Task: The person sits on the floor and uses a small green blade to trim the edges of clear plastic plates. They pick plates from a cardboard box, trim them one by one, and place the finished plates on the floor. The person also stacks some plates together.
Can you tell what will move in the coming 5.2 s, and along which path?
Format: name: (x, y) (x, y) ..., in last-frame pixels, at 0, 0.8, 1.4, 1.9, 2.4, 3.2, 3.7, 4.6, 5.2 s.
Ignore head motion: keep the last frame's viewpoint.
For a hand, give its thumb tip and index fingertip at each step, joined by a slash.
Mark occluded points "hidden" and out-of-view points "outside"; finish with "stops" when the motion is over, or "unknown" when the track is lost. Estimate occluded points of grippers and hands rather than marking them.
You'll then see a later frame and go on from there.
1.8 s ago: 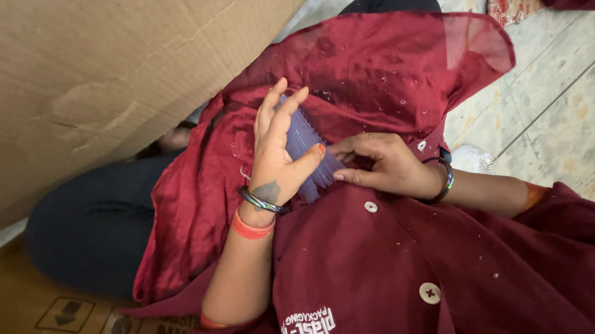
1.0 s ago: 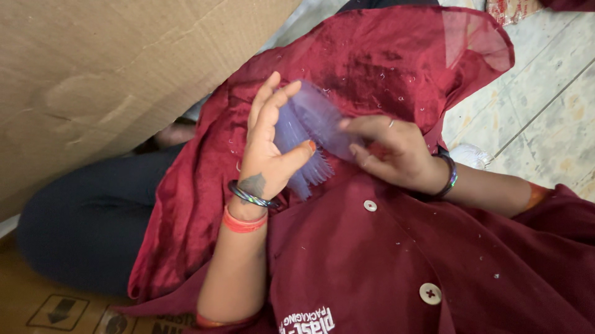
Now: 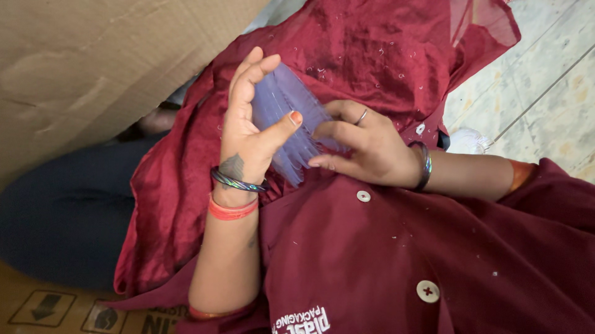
thick stack of clear plastic plates: (290, 121) (296, 111) (298, 111) (298, 106) (297, 103) (298, 107) (294, 102) stops
left hand: (298, 116)/(273, 66) (299, 124)/(272, 67) (306, 121)/(280, 67) (300, 121)/(274, 66) (301, 113)/(276, 64) (286, 154)/(259, 72) (288, 145)/(261, 70) (289, 140)/(262, 71) (298, 133)/(279, 73)
right hand: (314, 168)/(317, 135) (324, 158)/(331, 126) (312, 173)/(324, 122) (334, 140)/(324, 115) (307, 163)/(312, 122) (308, 157)/(313, 118) (312, 166)/(310, 118) (309, 150)/(312, 118) (314, 150)/(313, 117)

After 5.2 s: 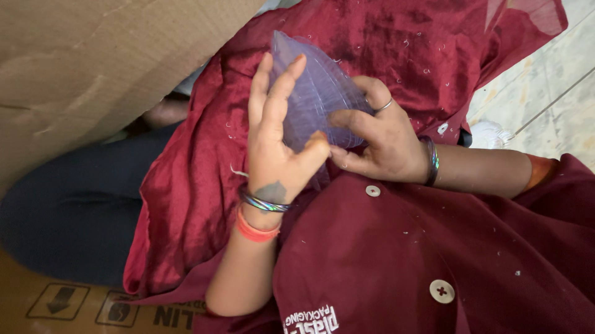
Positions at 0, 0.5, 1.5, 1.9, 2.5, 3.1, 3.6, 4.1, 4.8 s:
thick stack of clear plastic plates: (314, 97) (310, 98) (302, 116) (300, 109) (300, 107) (304, 100) (312, 117) (341, 123) (354, 112)
left hand: (315, 136)/(297, 71) (301, 129)/(288, 72) (315, 178)/(288, 82) (302, 174)/(277, 74) (281, 166)/(274, 77) (301, 153)/(271, 70) (297, 120)/(261, 33) (296, 127)/(289, 60) (300, 122)/(267, 71)
right hand: (331, 152)/(332, 118) (330, 145)/(339, 102) (325, 168)/(320, 121) (320, 163)/(316, 122) (320, 171)/(316, 122) (319, 178)/(316, 120) (315, 157)/(318, 127) (338, 149)/(337, 107) (369, 130)/(377, 34)

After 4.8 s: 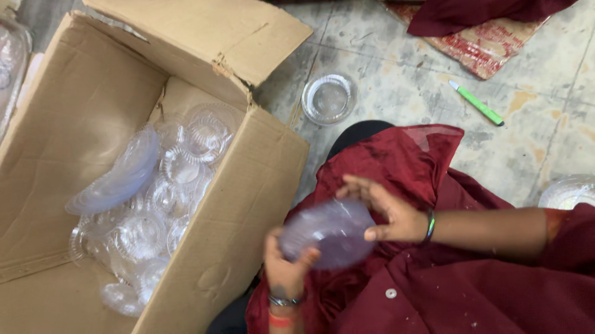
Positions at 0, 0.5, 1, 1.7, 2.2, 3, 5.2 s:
thick stack of clear plastic plates: (327, 235) (324, 213) (375, 160) (403, 90) (400, 107) stops
thin stack of clear plastic plates: (329, 98) (329, 98) (329, 98) (330, 76) (319, 117) (272, 243) hidden
small green blade: (478, 104) (478, 104) (478, 104) (478, 104) (488, 60) (327, 246) hidden
left hand: (318, 250)/(296, 225) (319, 227)/(294, 210) (361, 197)/(362, 195) (320, 89)/(310, 85) (297, 154)/(286, 140) (226, 274)/(217, 233) (93, 135)/(65, 130)
right hand: (366, 238)/(345, 178) (352, 231)/(354, 171) (392, 162)/(374, 147) (427, 108)/(448, 85) (474, 66)/(492, 61) (331, 240)/(319, 237) unknown

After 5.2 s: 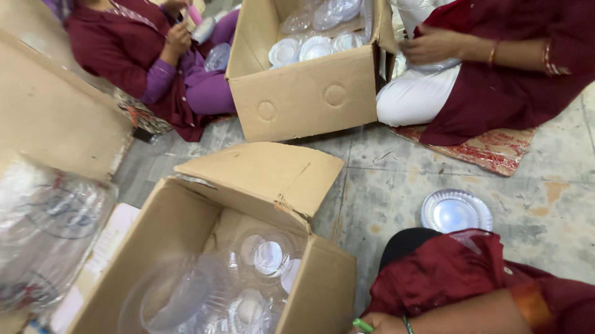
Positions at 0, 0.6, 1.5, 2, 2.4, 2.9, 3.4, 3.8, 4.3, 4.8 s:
thick stack of clear plastic plates: (456, 215) (456, 215) (456, 215) (456, 215) (456, 215) (456, 215) (456, 215) (465, 224) (490, 213) (464, 189)
thin stack of clear plastic plates: hidden outside outside (459, 307) (441, 306) (473, 289) (471, 224) (469, 218) (489, 207) (471, 208)
small green blade: hidden (370, 305) (407, 301) (506, 280) (479, 289) (549, 291) (499, 221) (505, 210) (529, 194) (443, 248)
left hand: (160, 289)/(135, 288) outside outside (421, 320)/(401, 298) (401, 301)/(377, 290) (437, 302)/(391, 283) (438, 196)/(403, 195) (444, 226)/(426, 210) (462, 214)/(436, 191) (412, 244)/(381, 231)

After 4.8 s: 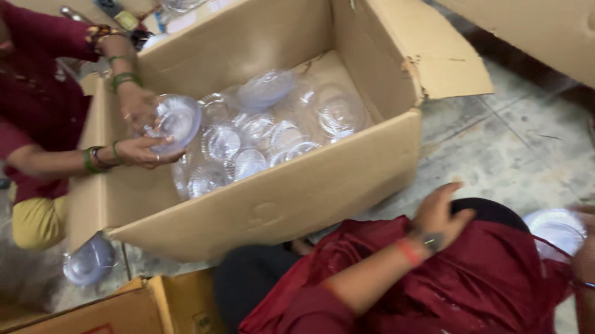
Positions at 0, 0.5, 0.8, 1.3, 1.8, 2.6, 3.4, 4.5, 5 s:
small green blade: (473, 240) (389, 213) (385, 200) hidden hidden (371, 170) stops
large open cardboard box: (260, 135) (262, 134) (261, 140) (269, 127) (267, 119) (276, 103) stops
small bunch of clear ribbed plates: hidden hidden hidden hidden hidden (360, 93) (367, 71) (365, 75) (325, 117)
clear ribbed plastic plate: hidden hidden hidden hidden hidden hidden hidden (272, 82) (321, 117)
left hand: (470, 210)/(457, 182) (287, 187)/(259, 167) (289, 184)/(262, 165) (290, 172)/(263, 158) (287, 140)/(278, 124) (282, 104)/(277, 102) (316, 72)/(320, 66) (243, 67)/(244, 71) (298, 108)/(282, 90)

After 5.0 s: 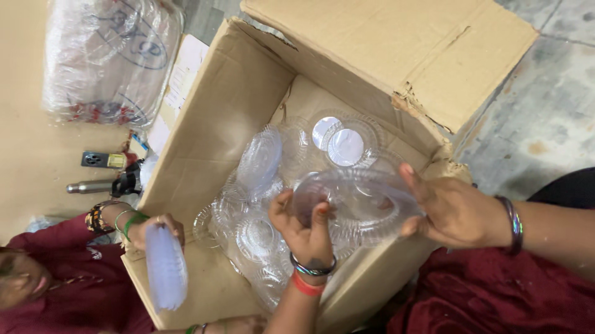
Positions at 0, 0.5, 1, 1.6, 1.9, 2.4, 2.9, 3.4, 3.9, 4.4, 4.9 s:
small bunch of clear ribbed plates: (358, 206) (356, 215) (383, 168) (379, 169) (376, 170) (377, 168) (372, 170) (373, 176) (374, 200) (455, 98) (467, 86)
clear ribbed plastic plate: hidden hidden hidden hidden hidden hidden hidden (372, 181) (374, 202) hidden hidden
clear ribbed plastic plate: (334, 222) (334, 222) (334, 222) (334, 222) (334, 222) (334, 222) (334, 222) (334, 222) (334, 222) (334, 222) (316, 196)
left hand: (320, 207)/(289, 195) (324, 223)/(290, 220) (327, 224)/(308, 206) (317, 211)/(307, 202) (333, 221)/(322, 198) (295, 202)/(295, 202) (328, 221)/(323, 205) (348, 230)/(358, 214) (329, 231)/(350, 227) (342, 210)/(323, 189) (356, 210)/(349, 196)
right hand: (405, 229)/(405, 163) (403, 222)/(412, 187) (418, 186)/(444, 117) (419, 187)/(437, 130) (417, 185)/(434, 128) (415, 189)/(431, 133) (414, 192)/(418, 158) (419, 184)/(427, 128) (424, 181)/(405, 141) (482, 101)/(480, 87) (495, 101)/(491, 95)

